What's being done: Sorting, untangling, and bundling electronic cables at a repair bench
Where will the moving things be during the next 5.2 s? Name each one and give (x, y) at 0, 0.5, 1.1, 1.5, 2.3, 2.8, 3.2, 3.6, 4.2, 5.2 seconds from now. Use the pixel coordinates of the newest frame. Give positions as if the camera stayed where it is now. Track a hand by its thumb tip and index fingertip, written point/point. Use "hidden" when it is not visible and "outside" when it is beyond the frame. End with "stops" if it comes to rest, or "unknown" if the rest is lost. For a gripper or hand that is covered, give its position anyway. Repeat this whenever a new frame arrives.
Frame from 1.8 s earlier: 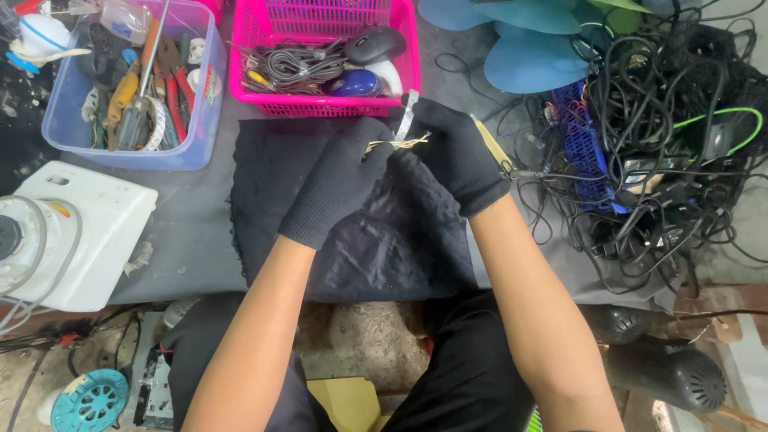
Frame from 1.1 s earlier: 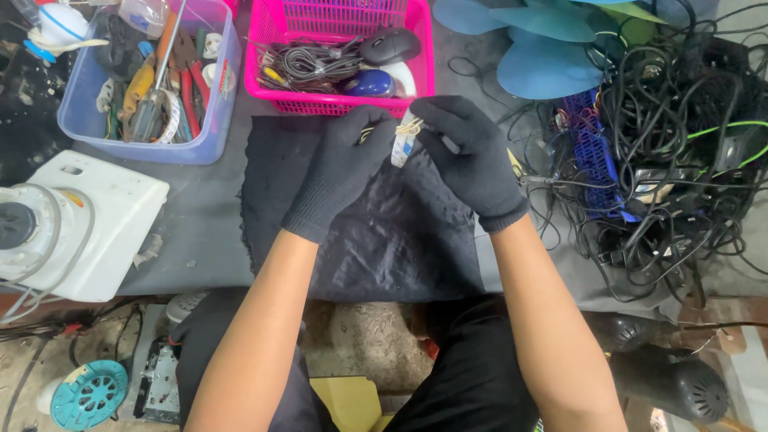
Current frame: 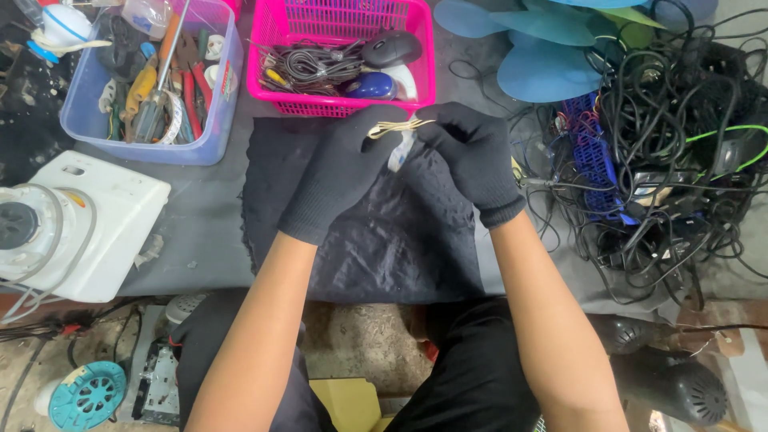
cream wire bundle: (398, 126) (416, 124) (410, 118) (400, 111) (389, 100) (390, 101) (389, 100) (380, 107) (364, 104) (376, 107)
roll of tape: (401, 149) (412, 165) (414, 152) (410, 148) (389, 133) (389, 134) (388, 133) (385, 132) (369, 133) (376, 121)
yellow utility knife: (516, 170) (516, 170) (495, 136) (509, 107) (419, 144) (405, 145) (406, 144) (404, 137) (424, 140) (401, 135)
left hand: (404, 132)/(405, 115) (400, 133)/(408, 117) (395, 127)/(395, 119) (388, 117)/(389, 114) (380, 111)/(376, 106) (378, 110)/(379, 108) (377, 109)/(375, 104) (376, 114)/(365, 111) (352, 110)/(347, 103) (367, 112)/(362, 91)
right hand: (411, 124)/(416, 118) (413, 127)/(423, 107) (491, 149)/(497, 139) (503, 115)/(507, 99) (409, 121)/(415, 156) (376, 139)/(399, 156) (376, 133)/(397, 151) (379, 139)/(395, 149) (420, 122)/(406, 127) (403, 142)/(408, 130)

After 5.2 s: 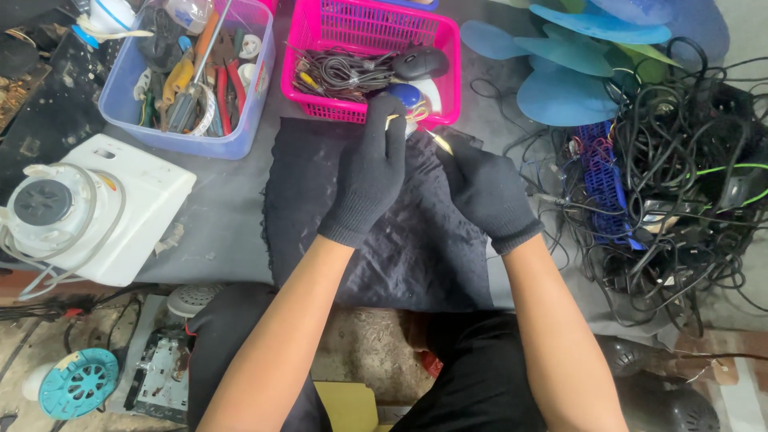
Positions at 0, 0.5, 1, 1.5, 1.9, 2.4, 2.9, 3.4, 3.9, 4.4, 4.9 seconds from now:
cream wire bundle: (410, 116) (412, 117) (415, 120) (398, 106) (407, 109) (421, 117) (462, 132) (472, 137) (461, 135) (466, 134) (465, 127)
roll of tape: (409, 130) (411, 130) (412, 133) (398, 123) (405, 128) (411, 137) (439, 145) (445, 165) (501, 152) (495, 160) (518, 163)
yellow utility knife: (442, 144) (437, 142) (437, 144) (459, 138) (438, 137) (459, 147) (507, 158) (507, 171) (506, 188) stops
left hand: (401, 120)/(399, 100) (407, 125)/(400, 106) (411, 125)/(407, 106) (389, 109)/(388, 92) (401, 110)/(397, 95) (411, 123)/(409, 110) (467, 143)/(464, 144) (453, 131)/(452, 137) (444, 128)/(443, 135) (451, 135)/(450, 134) (453, 139)/(450, 128)
right hand: (433, 151)/(438, 140) (445, 157)/(443, 132) (447, 158)/(442, 135) (469, 151)/(467, 135) (444, 149)/(439, 130) (453, 159)/(446, 155) (506, 170)/(516, 154) (469, 156)/(462, 166) (532, 148)/(523, 159) (517, 128)/(511, 133) (457, 135)/(458, 142)

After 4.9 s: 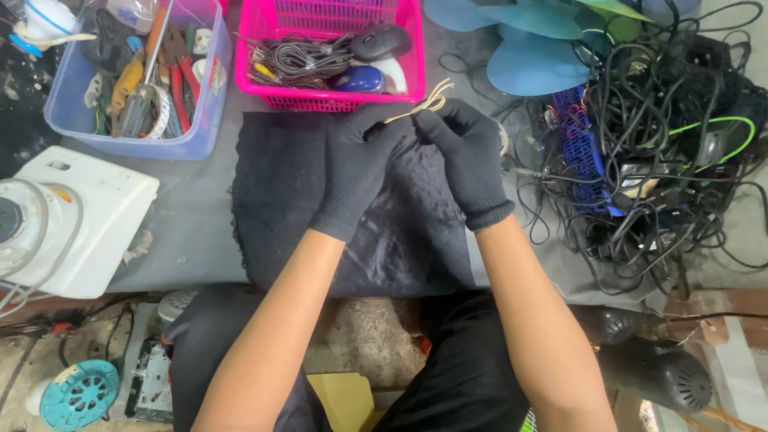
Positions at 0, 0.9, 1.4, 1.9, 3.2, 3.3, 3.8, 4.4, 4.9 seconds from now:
cream wire bundle: (422, 104) (410, 99) (421, 110) (420, 98) (323, 108) (310, 85) (278, 20) (260, 35) (285, 38)
left hand: (411, 119)/(406, 107) (398, 116)/(398, 138) (416, 133)/(410, 143) (401, 123)/(391, 126) (325, 90)/(323, 81) (311, 73)/(303, 55) (292, 86)/(247, 28) (295, 87)/(252, 39) (292, 89)/(255, 39)
right hand: (415, 114)/(418, 121) (408, 114)/(406, 121) (398, 115)/(395, 116) (404, 105)/(397, 119) (307, 112)/(311, 107) (305, 98)/(305, 84) (290, 24)/(289, 15) (273, 37)/(273, 34) (293, 33)/(292, 23)

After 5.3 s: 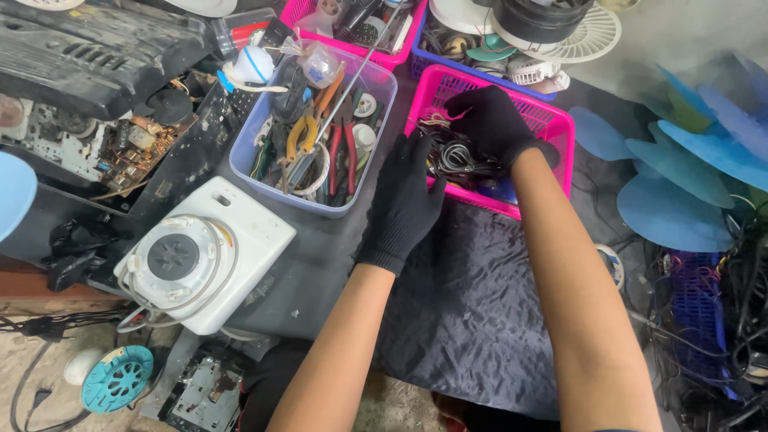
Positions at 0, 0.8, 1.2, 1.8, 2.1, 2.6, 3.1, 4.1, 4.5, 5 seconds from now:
left hand: (442, 183)/(431, 136) (440, 180)/(429, 137) (445, 174)/(440, 136) (520, 267)/(538, 225) (655, 368)/(712, 305) (747, 383)/outside (747, 377)/(758, 350) outside outside outside
right hand: (448, 127)/(448, 115) (442, 139)/(442, 129) (457, 111)/(452, 98) (555, 288)/(584, 234) (688, 368)/(744, 304) (730, 348)/outside outside outside outside outside

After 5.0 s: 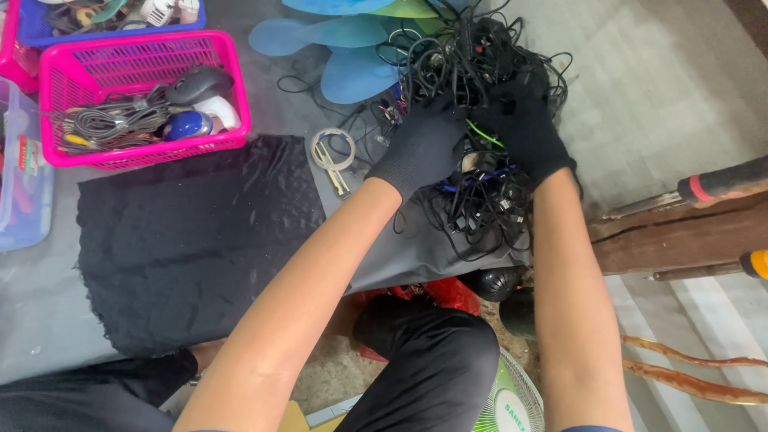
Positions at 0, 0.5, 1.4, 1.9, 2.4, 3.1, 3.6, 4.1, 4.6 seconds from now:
black power adapter with thin cord: hidden hidden (396, 115) (345, 75) (354, 76) (367, 77) (387, 125) (379, 91) (369, 48)
bright green cable: (484, 133) (493, 62) (499, 61) (490, 91) (489, 104) (454, 169) stops
left hand: (469, 145)/(464, 132) (459, 58)/(426, 18) (400, 100)/(415, 38) (330, 50)/outside (431, 90)/(436, 70) (319, 22)/(358, 28) (414, 77)/(403, 50) (427, 71)/(422, 69) outside/(356, 13)
right hand: (480, 111)/(491, 90) (430, 94)/(440, 60) (500, 65)/(515, 64) (497, 56)/(501, 78) (406, 95)/(393, 82) (447, 111)/(444, 95) (464, 97)/(461, 90) (455, 99)/(467, 95) (519, 73)/(513, 74)

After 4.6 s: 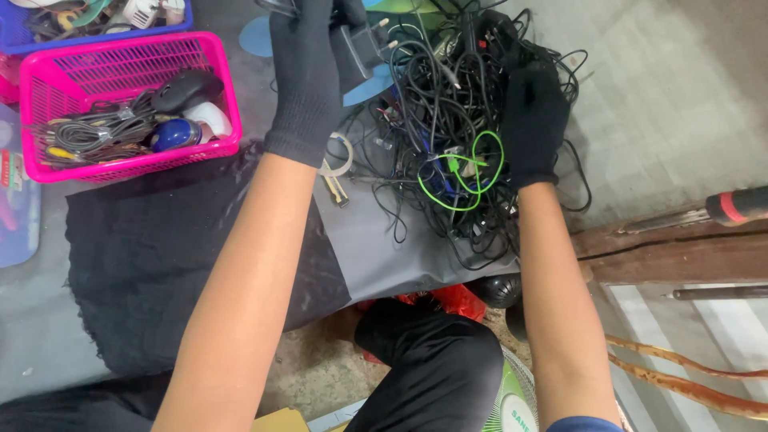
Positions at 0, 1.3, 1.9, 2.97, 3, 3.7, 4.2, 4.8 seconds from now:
black power adapter with thin cord: (356, 54) (159, 201) (157, 219) (69, 255) (64, 252) (190, 240) (179, 209) (181, 153)
left hand: outside/(341, 17) (119, 142)/(136, 149) (120, 167)/(118, 169) (52, 212)/(57, 223) (44, 205)/(58, 212) (157, 173)/(174, 162) (99, 188)/(108, 205) (175, 158)/(185, 162)
right hand: (521, 72)/(515, 73) (170, 157)/(166, 101) (203, 124)/(202, 142) (224, 104)/(215, 107) (224, 103)/(216, 107) (220, 106)/(212, 111) (235, 101)/(229, 104) (170, 138)/(172, 137)

